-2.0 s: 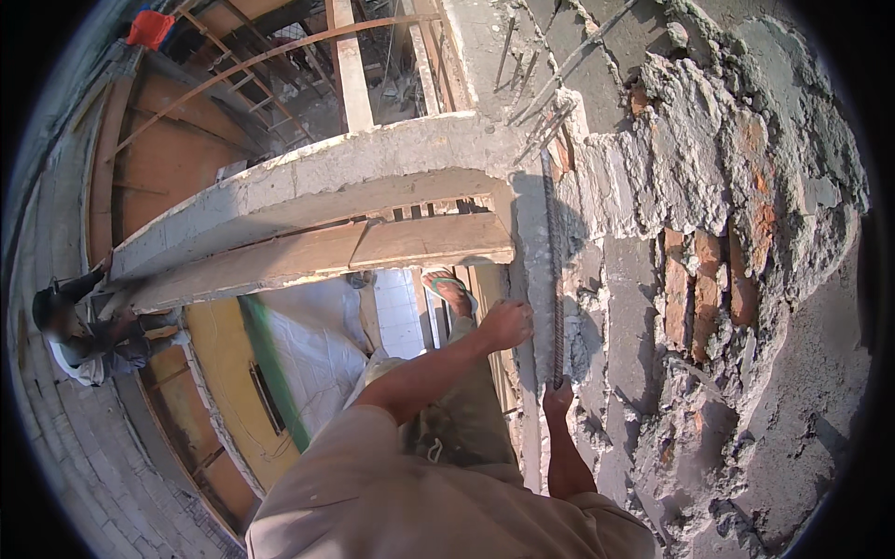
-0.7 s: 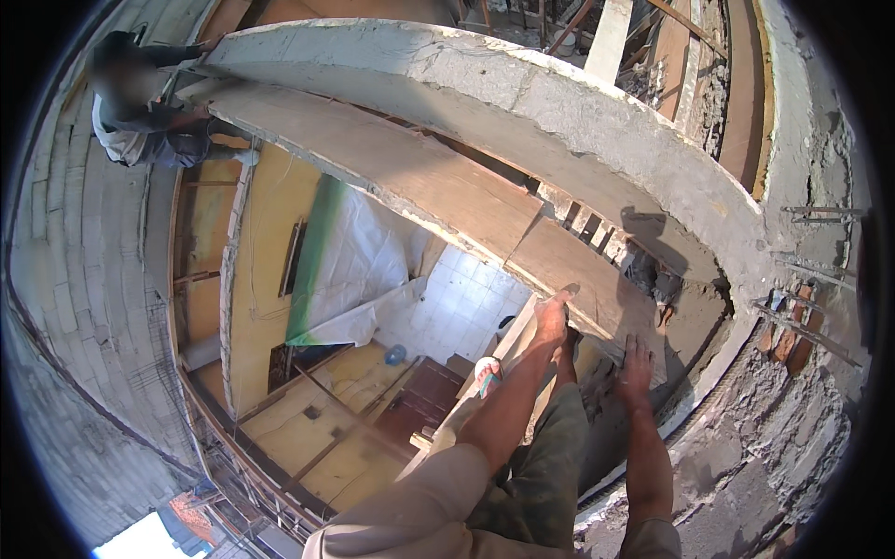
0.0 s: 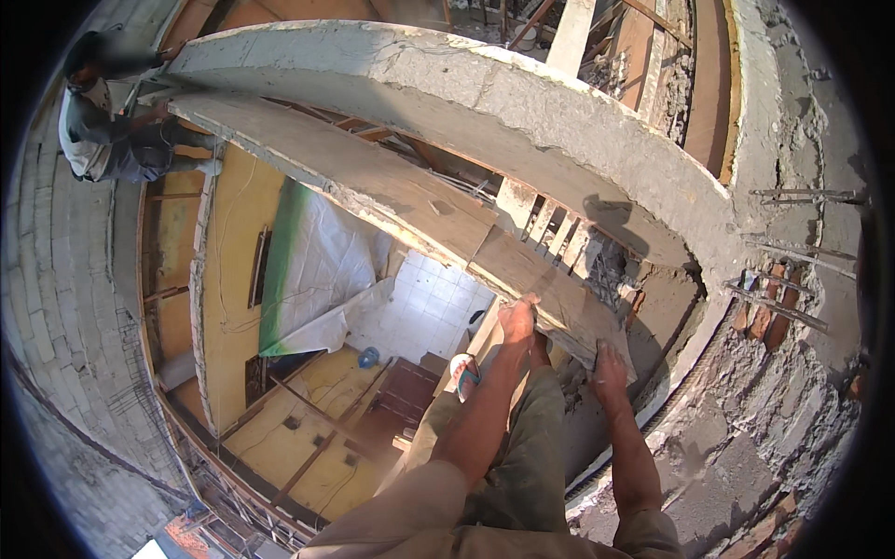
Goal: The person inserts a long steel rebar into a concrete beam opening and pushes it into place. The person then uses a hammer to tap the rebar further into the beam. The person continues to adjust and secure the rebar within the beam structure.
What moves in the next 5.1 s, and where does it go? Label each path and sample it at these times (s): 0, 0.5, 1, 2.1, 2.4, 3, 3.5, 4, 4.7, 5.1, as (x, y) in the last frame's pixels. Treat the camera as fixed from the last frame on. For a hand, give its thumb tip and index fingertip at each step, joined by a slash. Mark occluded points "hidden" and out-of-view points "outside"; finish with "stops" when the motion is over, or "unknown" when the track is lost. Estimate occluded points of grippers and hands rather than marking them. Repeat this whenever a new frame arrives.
long wooden formwork board: (413, 212) (422, 197) (370, 195) (193, 460) (197, 507) (194, 446) (196, 465) (193, 429) (197, 502) (189, 486)
left hand: (534, 298)/(530, 303) (536, 306)/(529, 300) (534, 328)/(522, 317) outside/(502, 513) outside/(485, 558) (245, 436)/(284, 386) (276, 477)/(305, 436) (261, 497)/(286, 459) (225, 519)/(238, 507) (266, 477)/(284, 463)
right hand: (589, 369)/(601, 339) (557, 276)/(569, 282) (565, 291)/(571, 304) (582, 469)/(570, 462) (600, 494)/(595, 480) (602, 527)/(606, 504) (625, 523)/(633, 500) (651, 462)/(664, 441) (638, 496)/(651, 463) (651, 501)/(667, 470)

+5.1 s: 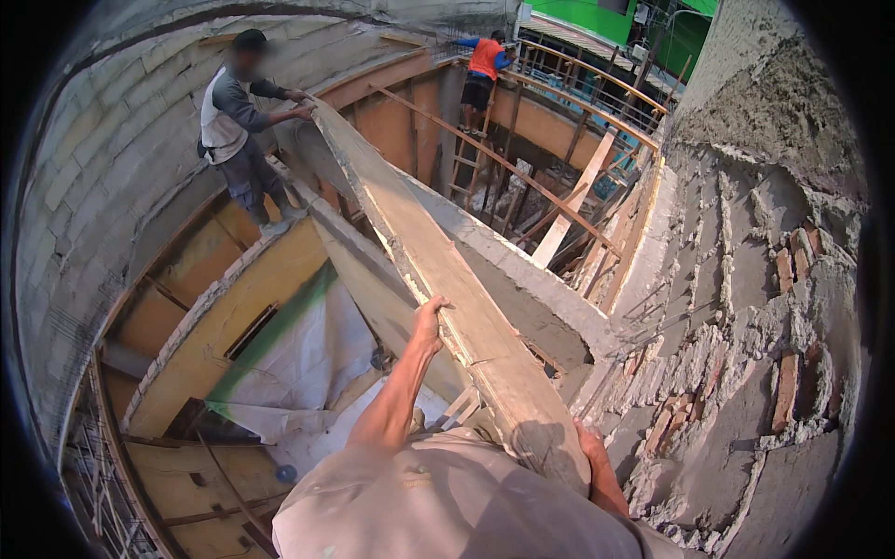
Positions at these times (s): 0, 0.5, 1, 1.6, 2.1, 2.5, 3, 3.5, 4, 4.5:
long wooden formwork board: (439, 277) (431, 277) (433, 277) (461, 270) (445, 280) (458, 287) (490, 273) (483, 233) (450, 176) (280, 117)
left hand: (445, 301)/(449, 303) (441, 305)/(444, 307) (440, 306)/(441, 304) (457, 277)/(455, 279) (440, 329)/(454, 329) (497, 392)/(509, 394) (513, 340)/(528, 344) (446, 221)/(464, 224) (371, 196)/(359, 191) (444, 224)/(347, 158)
right hand: (576, 421)/(584, 426) (576, 421)/(582, 429) (576, 418)/(593, 425) (587, 416)/(590, 428) (577, 423)/(584, 430) (571, 423)/(574, 436) (576, 406)/(567, 414) (610, 386)/(603, 393) (524, 268)/(519, 275) (378, 134)/(359, 168)

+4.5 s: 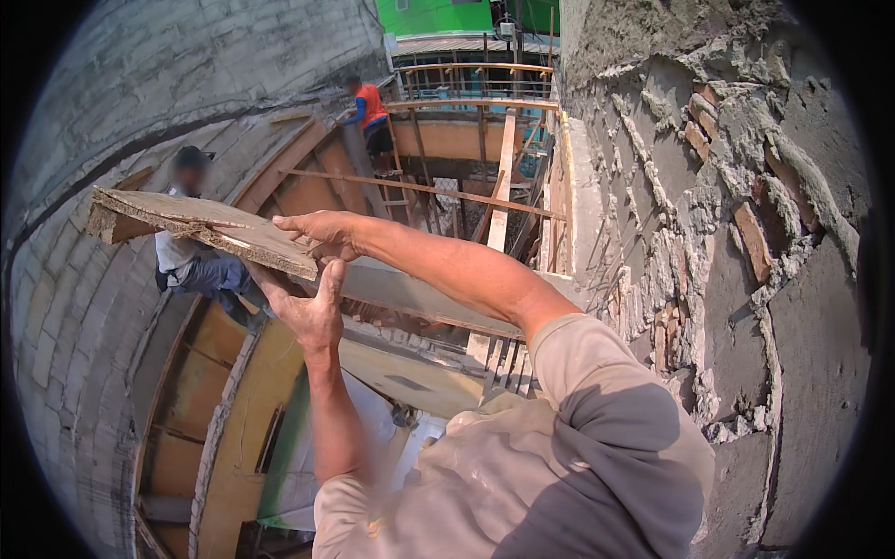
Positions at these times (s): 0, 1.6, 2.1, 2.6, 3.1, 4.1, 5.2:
long wooden formwork board: (210, 231) (264, 176) stops
steel rebar pry bar: hidden (589, 347) (589, 347) (589, 347) (595, 326) (514, 310) (468, 260)
right hand: (276, 214)/(276, 247) (583, 392)/(586, 399) (569, 419)/(572, 426) (565, 460)/(570, 465) (572, 455)/(585, 448) (571, 461)/(577, 462) (600, 276)/(604, 281)

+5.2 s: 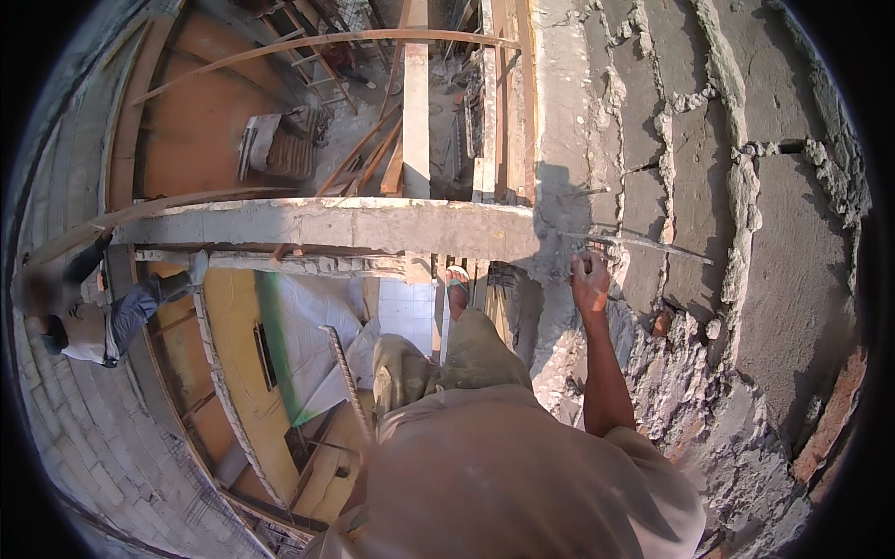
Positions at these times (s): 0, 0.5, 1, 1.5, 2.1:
steel rebar pry bar: (355, 398) (329, 390) (326, 325) (318, 204) (307, 128)
left hand: (388, 421)/(387, 430) (385, 372)/(385, 380) (376, 329)/(377, 335) (364, 247)/(360, 254) (368, 190)/(366, 204)
right hand: (577, 259)/(582, 261) (572, 257)/(578, 258) (579, 251)/(590, 248) (587, 254)/(592, 261) (579, 281)/(590, 282)

